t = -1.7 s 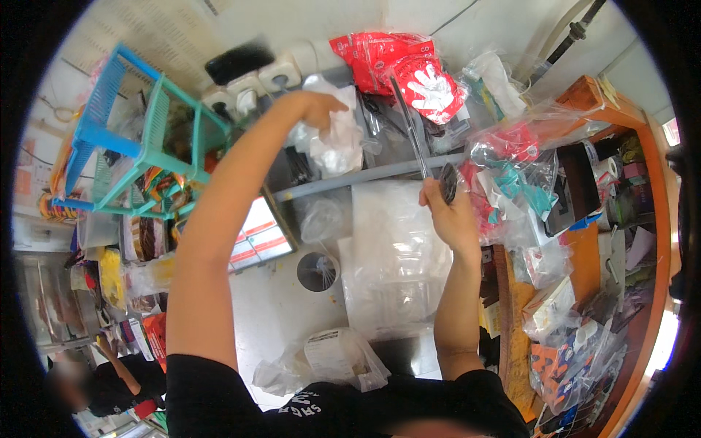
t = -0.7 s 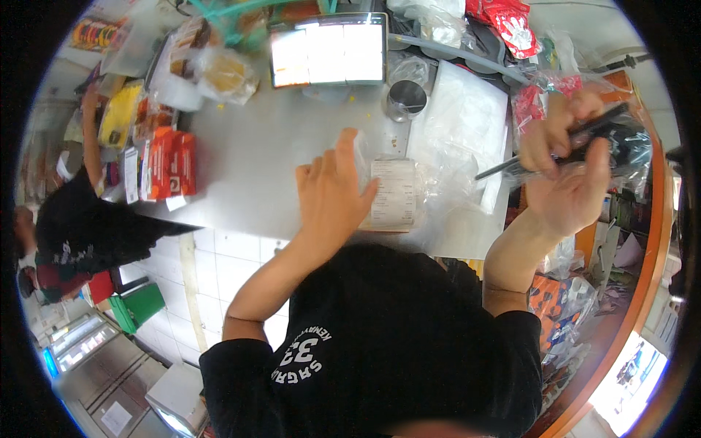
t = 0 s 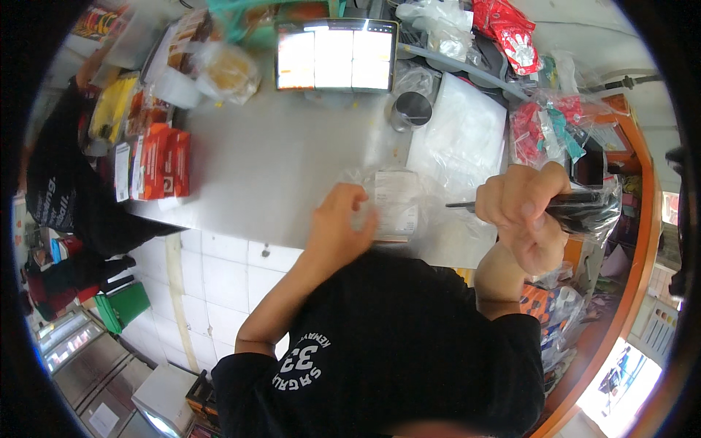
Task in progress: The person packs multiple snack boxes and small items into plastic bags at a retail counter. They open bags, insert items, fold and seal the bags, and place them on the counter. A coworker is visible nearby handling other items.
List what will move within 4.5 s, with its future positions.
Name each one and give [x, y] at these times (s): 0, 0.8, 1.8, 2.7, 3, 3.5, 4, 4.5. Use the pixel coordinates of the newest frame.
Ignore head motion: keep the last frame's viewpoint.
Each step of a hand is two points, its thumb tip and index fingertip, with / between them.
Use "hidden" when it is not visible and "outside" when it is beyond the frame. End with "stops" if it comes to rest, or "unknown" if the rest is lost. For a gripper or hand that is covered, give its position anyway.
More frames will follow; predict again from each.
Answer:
clear plastic bag with boxed food and receipt: [394, 206] [364, 220] [396, 215] [386, 217] [391, 214] [366, 217] [365, 226] [380, 221]
wrapped black plastic cutlery and straw: [553, 208] [373, 209] [404, 215] hidden hidden hidden hidden hidden
left hand: [379, 209]/[371, 195] [332, 231]/[328, 222] [363, 226]/[367, 187] [387, 234]/[382, 214] [383, 233]/[388, 215] [418, 260]/[424, 247] [384, 227]/[392, 195] [402, 240]/[406, 239]
right hand: [538, 217]/[528, 207] [367, 226]/[367, 215] [463, 242]/[470, 208] [379, 232]/[402, 207] [391, 245]/[429, 185] [375, 223]/[383, 197] [368, 240]/[369, 229] [305, 117]/[304, 80]

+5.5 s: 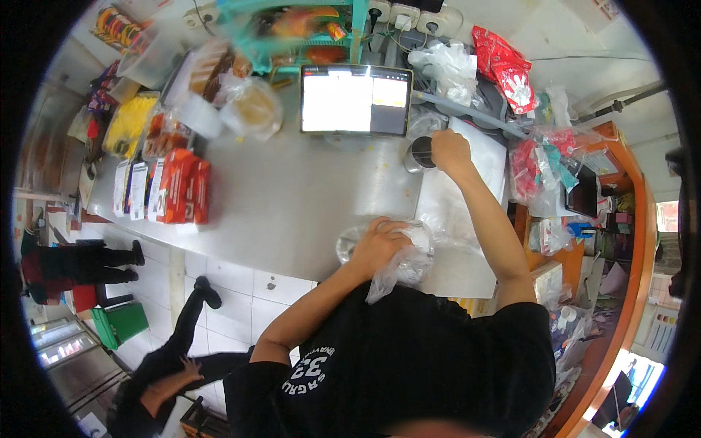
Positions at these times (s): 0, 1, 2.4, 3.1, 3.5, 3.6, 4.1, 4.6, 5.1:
clear plastic bag with boxed food and receipt: [392, 252] [372, 243] [373, 253] [383, 250] [382, 246] [381, 238] [385, 241] [360, 227] [401, 252]
left hand: [401, 255]/[407, 247] [374, 237]/[379, 229] [379, 249]/[381, 247] [385, 254]/[385, 252] [384, 251]/[383, 250] [379, 248]/[381, 246] [376, 248]/[372, 233] [354, 227]/[342, 207] [498, 268]/[503, 255]
right hand: [439, 151]/[440, 146] [384, 255]/[386, 241] [392, 248]/[393, 242] [392, 256]/[394, 250] [397, 253]/[398, 252] [405, 248]/[406, 244] [424, 268]/[433, 264] [505, 311]/[508, 311] [561, 342]/[564, 342]

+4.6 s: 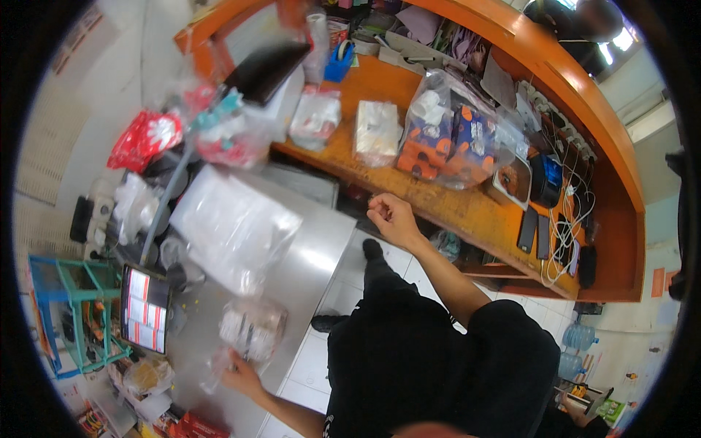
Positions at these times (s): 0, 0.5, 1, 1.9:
left hand: [231, 351]/[215, 353] [299, 227]/[281, 221] [396, 163]/[388, 136] [348, 139]/[348, 122]
right hand: [370, 214]/[373, 209] [449, 134]/[451, 130] [457, 131]/[458, 127] [438, 103]/[443, 104]

